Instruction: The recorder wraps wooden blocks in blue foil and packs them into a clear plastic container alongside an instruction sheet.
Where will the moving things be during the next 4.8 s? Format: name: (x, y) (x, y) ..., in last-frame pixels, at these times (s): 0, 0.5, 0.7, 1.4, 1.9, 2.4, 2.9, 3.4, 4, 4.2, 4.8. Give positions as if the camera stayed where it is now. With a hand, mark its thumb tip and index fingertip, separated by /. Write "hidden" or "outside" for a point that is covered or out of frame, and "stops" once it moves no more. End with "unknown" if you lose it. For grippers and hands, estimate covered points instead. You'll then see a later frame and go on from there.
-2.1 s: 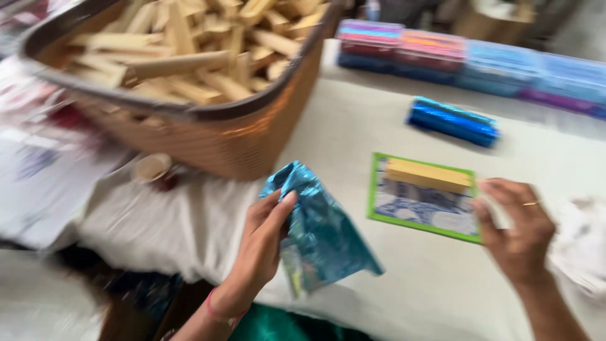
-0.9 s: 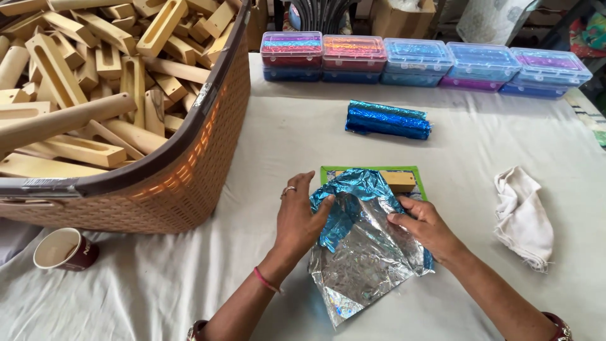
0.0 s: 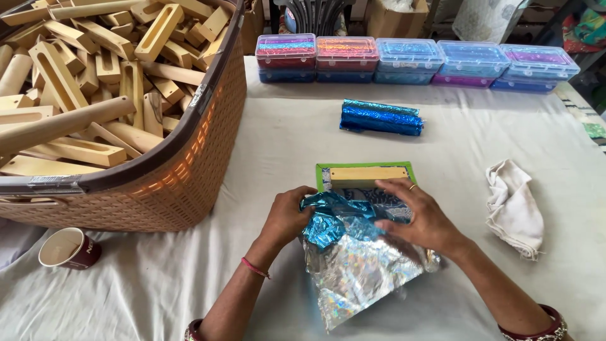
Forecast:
blue and silver foil sheet: (360, 254) (359, 252) (366, 249) (384, 279) (369, 267) (373, 273) stops
left hand: (313, 206)/(315, 191) (309, 209)/(310, 196) (306, 208)/(310, 197) (383, 236)/(360, 193) (334, 213)/(337, 191) (342, 221)/(345, 195) (355, 227)/(351, 217) (343, 225)/(347, 216) (355, 227)/(354, 220) (354, 228)/(355, 221) (348, 227)/(351, 224)
right hand: (377, 227)/(379, 183) (391, 195)/(384, 199) (395, 191)/(388, 194) (379, 210)/(378, 210) (371, 223)/(374, 198) (374, 220)/(372, 208) (372, 217)/(371, 204) (382, 211)/(376, 205) (376, 214)/(370, 204) (366, 217)/(368, 208) (362, 210)/(370, 207)

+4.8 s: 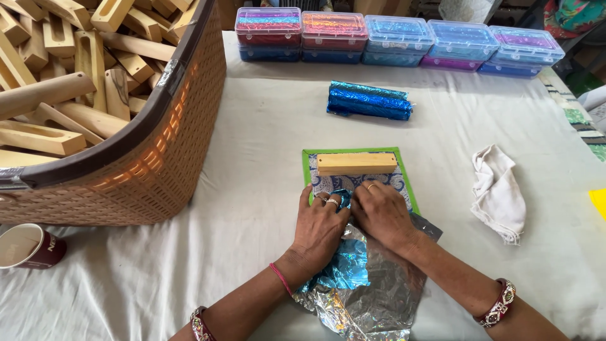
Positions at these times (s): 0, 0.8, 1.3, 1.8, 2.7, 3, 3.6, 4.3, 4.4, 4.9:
blue and silver foil sheet: (367, 267) (370, 257) (345, 253) (336, 249) (377, 269) (377, 269) (373, 273) (378, 247) (374, 244) (371, 239)
left hand: (339, 220)/(342, 217) (337, 217)/(342, 214) (305, 170)/(305, 172) (312, 167)/(316, 170) (355, 243)/(358, 227) (349, 247)/(356, 229) (346, 246)/(354, 228) (341, 237)/(336, 210) (336, 234)/(335, 205) (321, 238)/(316, 225)
right hand: (353, 202)/(362, 199) (366, 190)/(372, 176) (356, 214)/(352, 199) (346, 222)/(350, 189) (381, 192)/(375, 184) (376, 190)/(376, 174) (368, 208)/(370, 189) (389, 172)/(390, 162) (391, 171)/(392, 160) (402, 164)/(404, 152)

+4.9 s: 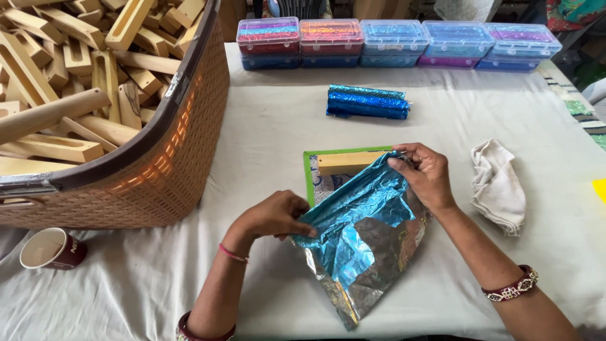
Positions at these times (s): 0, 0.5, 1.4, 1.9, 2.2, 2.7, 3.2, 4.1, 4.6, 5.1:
blue and silver foil sheet: (364, 235) (353, 261) (349, 259) (310, 238) (318, 236) (348, 201) (349, 196) (348, 202) stops
rectangular wooden block: (352, 161) (352, 161) (352, 161) (359, 168) (359, 165) (442, 150) (450, 153) stops
left hand: (314, 236)/(311, 224) (345, 203)/(337, 196) (341, 209)/(334, 210) (298, 186)/(297, 189) (302, 183)/(303, 187) (312, 163)/(312, 166) (315, 163)/(313, 163) (332, 177)/(321, 154) (335, 180)/(327, 155) (334, 181)/(326, 156)
right hand: (391, 161)/(392, 150) (357, 192)/(356, 176) (367, 175)/(365, 180) (369, 183)/(367, 149) (372, 178)/(361, 149) (448, 165)/(456, 140) (319, 216)/(321, 172) (348, 174)/(353, 154) (350, 167)/(351, 159) (338, 172)/(328, 155)

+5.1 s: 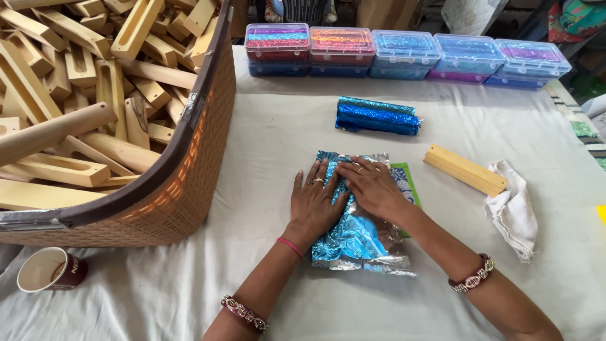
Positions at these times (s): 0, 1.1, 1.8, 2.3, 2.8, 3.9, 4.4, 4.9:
left hand: (346, 193)/(337, 166) (345, 187)/(337, 161) (344, 187)/(337, 162) (358, 194)/(350, 168) (360, 197)/(345, 168) stops
right hand: (349, 183)/(339, 165) (377, 252)/(372, 229) (333, 281)/(318, 260) (332, 283)/(319, 263) (340, 279)/(334, 265) (338, 157)/(323, 147) (380, 181)/(387, 153) (373, 227)/(377, 187)

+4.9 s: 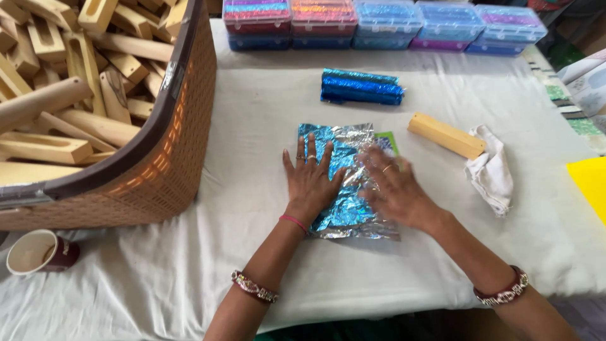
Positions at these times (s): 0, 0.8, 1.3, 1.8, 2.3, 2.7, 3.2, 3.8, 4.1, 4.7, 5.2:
rectangular wooden block: (446, 135) (446, 135) (446, 133) (447, 134) (444, 135) (410, 134) (346, 141) (350, 140) (348, 140) (342, 142) (338, 141)
left hand: (345, 167)/(330, 140) (347, 167)/(333, 140) (346, 168)/(332, 142) (346, 168)/(332, 142) (345, 167)/(331, 141) (346, 168)/(331, 141) (345, 169)/(329, 143) (346, 173)/(324, 153) (344, 195)/(330, 164) (344, 198)/(331, 165) (341, 200)/(331, 164)
right hand: (361, 198)/(364, 160) (348, 282)/(331, 246) (453, 145)/(458, 121) (453, 149)/(458, 129) (450, 150)/(456, 129) (423, 154)/(427, 126) (355, 155)/(354, 132) (358, 152)/(357, 130) (357, 153)/(356, 131) (352, 155)/(349, 131) (349, 151)/(346, 130)

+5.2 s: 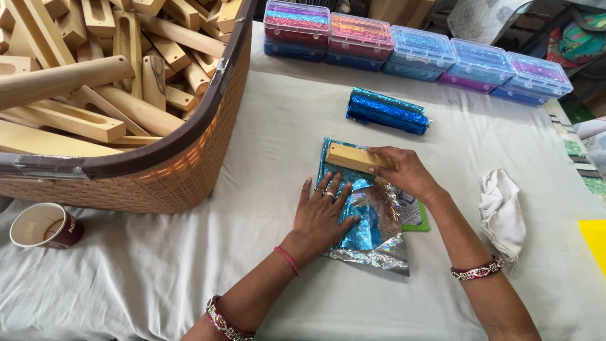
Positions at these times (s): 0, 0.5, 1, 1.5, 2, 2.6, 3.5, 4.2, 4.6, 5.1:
rectangular wooden block: (361, 160) (359, 156) (358, 161) (360, 162) (367, 163) (366, 164) (363, 166) (366, 166) (366, 167) (366, 177)
left hand: (354, 218)/(348, 182) (349, 219)/(357, 187) (368, 228)/(358, 188) (356, 198)/(343, 164) (335, 173)/(332, 139) (334, 152)/(323, 135) (343, 157)/(327, 137) (344, 159)/(337, 155) (338, 164)/(337, 155) (334, 175)/(336, 172)
right hand: (368, 171)/(367, 150) (368, 172)/(367, 146) (366, 176)/(363, 151) (388, 160)/(388, 137) (391, 182)/(387, 155) (401, 151)/(399, 141) (398, 160)/(391, 156) (394, 168)/(390, 160) (395, 171)/(393, 166) (389, 187)/(394, 174)

